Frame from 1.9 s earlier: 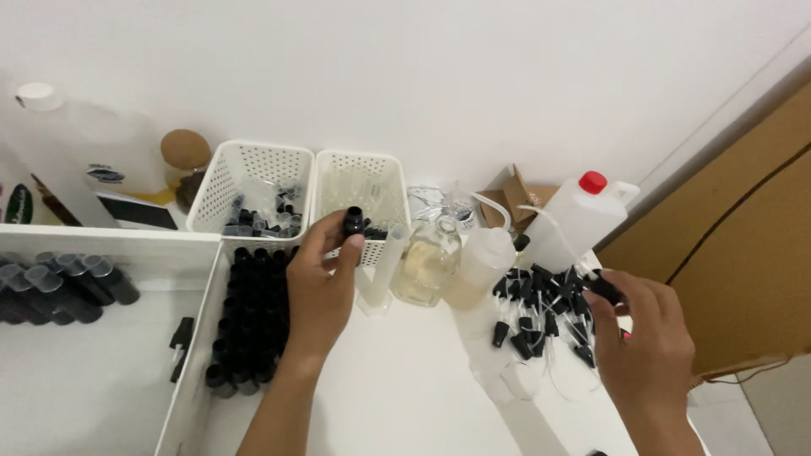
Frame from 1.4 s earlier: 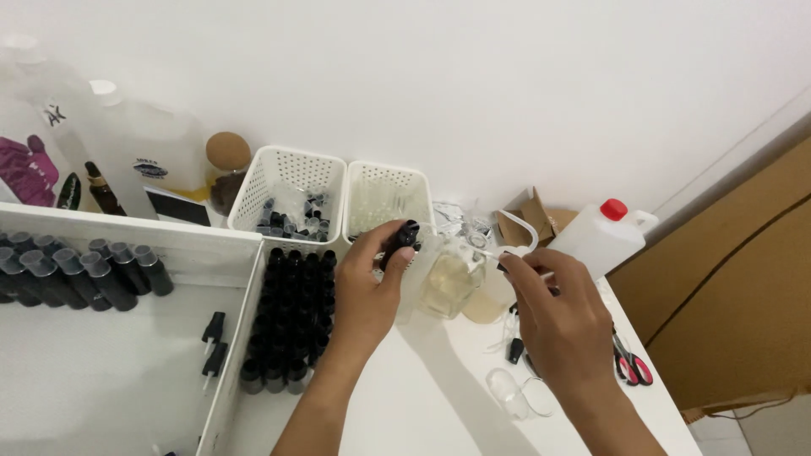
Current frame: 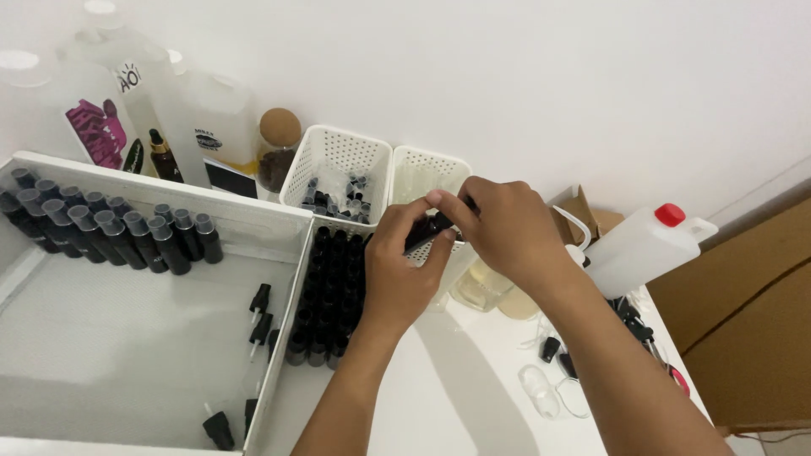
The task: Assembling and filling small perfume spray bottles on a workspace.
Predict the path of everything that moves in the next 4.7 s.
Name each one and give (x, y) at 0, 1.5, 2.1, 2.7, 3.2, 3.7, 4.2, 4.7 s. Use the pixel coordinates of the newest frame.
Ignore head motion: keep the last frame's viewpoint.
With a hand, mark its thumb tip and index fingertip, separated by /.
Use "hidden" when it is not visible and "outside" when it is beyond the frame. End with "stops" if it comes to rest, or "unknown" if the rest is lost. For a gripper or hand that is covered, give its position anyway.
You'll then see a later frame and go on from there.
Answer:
black perfume bottle: (422, 233) (448, 258) (487, 279) (495, 259) (476, 241) (494, 215) (514, 209) (524, 209)
black spray pump with dip tube: (459, 210) (456, 207) (501, 223) (520, 245) (461, 200) (492, 168) (513, 158) (524, 158)
left hand: (451, 231)/(438, 204) (431, 216)/(462, 237) (479, 261)/(514, 275) (503, 263)/(502, 237) (483, 242)/(487, 202) (389, 172)/(389, 175) (338, 202)/(333, 193) (343, 204)/(337, 195)
right hand: (436, 200)/(468, 220) (465, 214)/(436, 209) (496, 237)/(472, 242) (498, 263)/(480, 250) (490, 270)/(467, 241) (497, 237)/(490, 215) (519, 236)/(510, 209) (531, 233)/(519, 209)

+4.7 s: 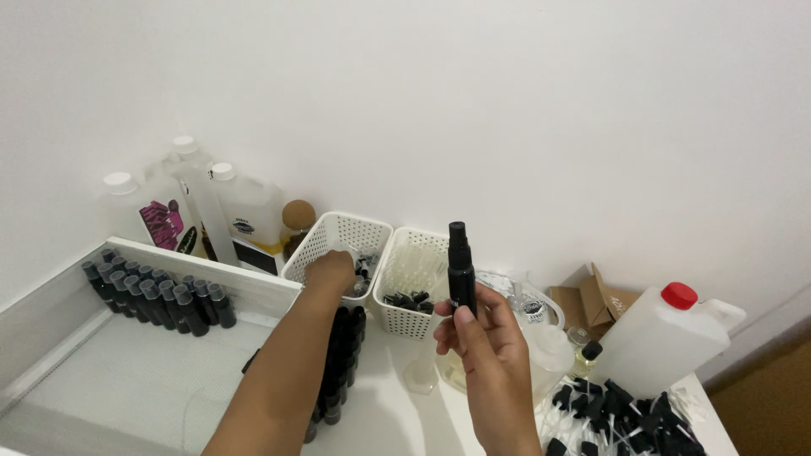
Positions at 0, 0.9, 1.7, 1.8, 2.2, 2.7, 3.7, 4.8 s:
black perfume bottle: (461, 288) (428, 291) (398, 299) (374, 305) (245, 280) (205, 328) (211, 322) (190, 321)
black spray pump with dip tube: (457, 239) (420, 245) (386, 262) (367, 274) (233, 255) (205, 305) hidden (183, 302)
small clear spray cap: hidden (386, 216) (377, 257) (368, 267) (233, 247) (206, 300) hidden (184, 299)
left hand: (345, 282)/(344, 274) (380, 205)/(396, 200) (372, 231)/(426, 269) (372, 247)/(390, 261) (227, 225)/(253, 230) (223, 307)/(219, 320) (187, 313)/(207, 297) (416, 390)/(407, 373)
right hand: (464, 311)/(460, 288) (431, 312)/(427, 291) (407, 320)/(446, 314) (395, 331)/(440, 313) (439, 309)/(444, 312) (416, 314)/(417, 313) (430, 312)/(429, 306) (464, 365)/(510, 329)

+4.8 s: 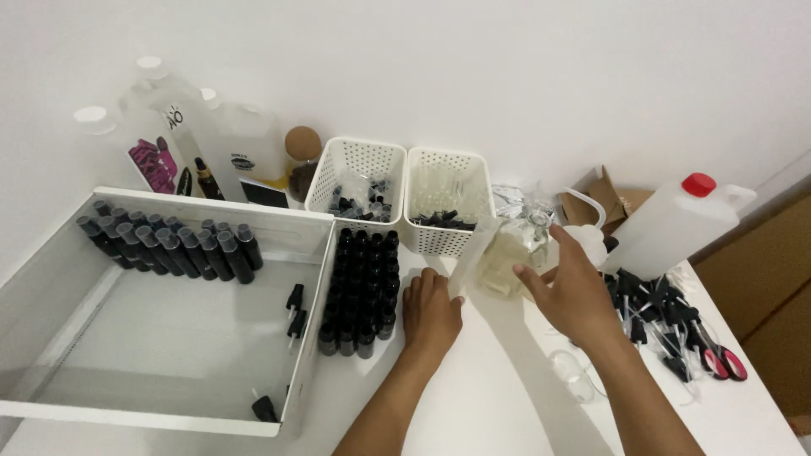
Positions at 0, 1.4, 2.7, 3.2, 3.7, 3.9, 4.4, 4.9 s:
glass bottle of pale yellow liquid: (509, 260) (511, 290) (527, 271) (521, 269) (520, 273) stops
right hand: (518, 267)/(554, 230) (525, 299)/(556, 244) (533, 284)/(515, 224) (531, 280)/(512, 220) stops

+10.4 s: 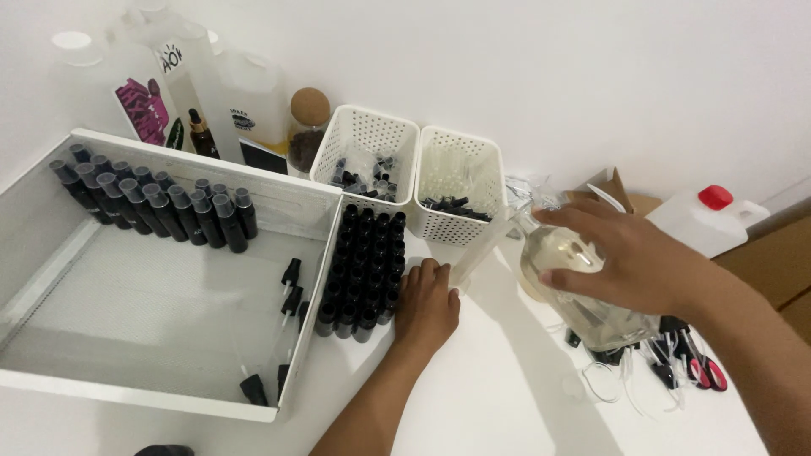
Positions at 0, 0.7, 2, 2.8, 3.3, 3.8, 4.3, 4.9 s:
glass bottle of pale yellow liquid: (577, 281) (518, 264) stops
plastic squeeze bottle with curved spout: (535, 289) (535, 289) (633, 273) (598, 309) (613, 313) (621, 313) (610, 310) (599, 312)
right hand: (548, 278)/(534, 214) (515, 274)/(543, 233) (609, 288)/(668, 245) (578, 320)/(613, 267) (595, 320)/(632, 270) (603, 321)/(640, 271) (593, 319)/(628, 268) (582, 319)/(616, 267)

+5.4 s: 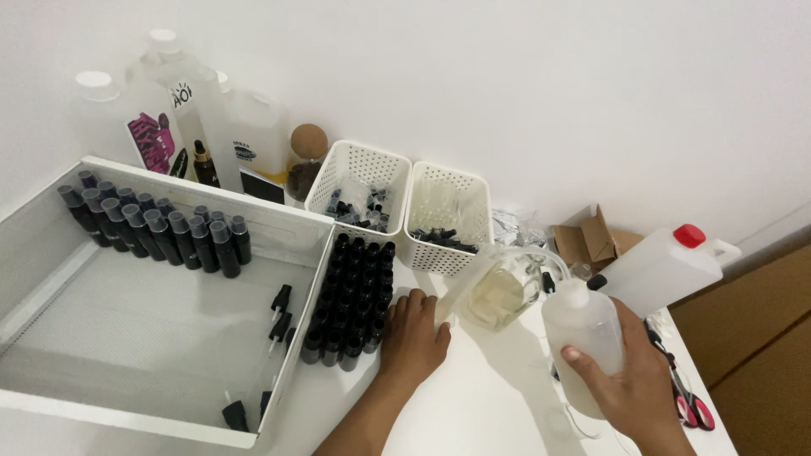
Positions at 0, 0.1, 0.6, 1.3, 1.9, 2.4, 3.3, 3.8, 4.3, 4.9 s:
plastic squeeze bottle with curved spout: (584, 342) (579, 344) (582, 344) (577, 343) (572, 340) (586, 324) (569, 307) stops
small clear beaker: (566, 414) (566, 414) (566, 414) (566, 414) (566, 414) (566, 414) (566, 414) (584, 418) (499, 370) (450, 305)
left hand: (447, 326)/(435, 304) (446, 326)/(435, 304) (446, 327)/(435, 305) (446, 326)/(435, 304) (446, 325)/(435, 302) (444, 324)/(435, 304) (445, 325)/(437, 302) (441, 320)/(435, 284) (505, 380)/(490, 325) (456, 324)/(432, 283)
right hand: (571, 351)/(604, 301) (565, 349)/(597, 301) (570, 352)/(602, 301) (564, 349)/(594, 300) (555, 349)/(585, 299) (546, 345)/(574, 292) (557, 319)/(580, 282) (574, 431)/(591, 366) (493, 364)/(526, 314) (487, 292)/(504, 265)

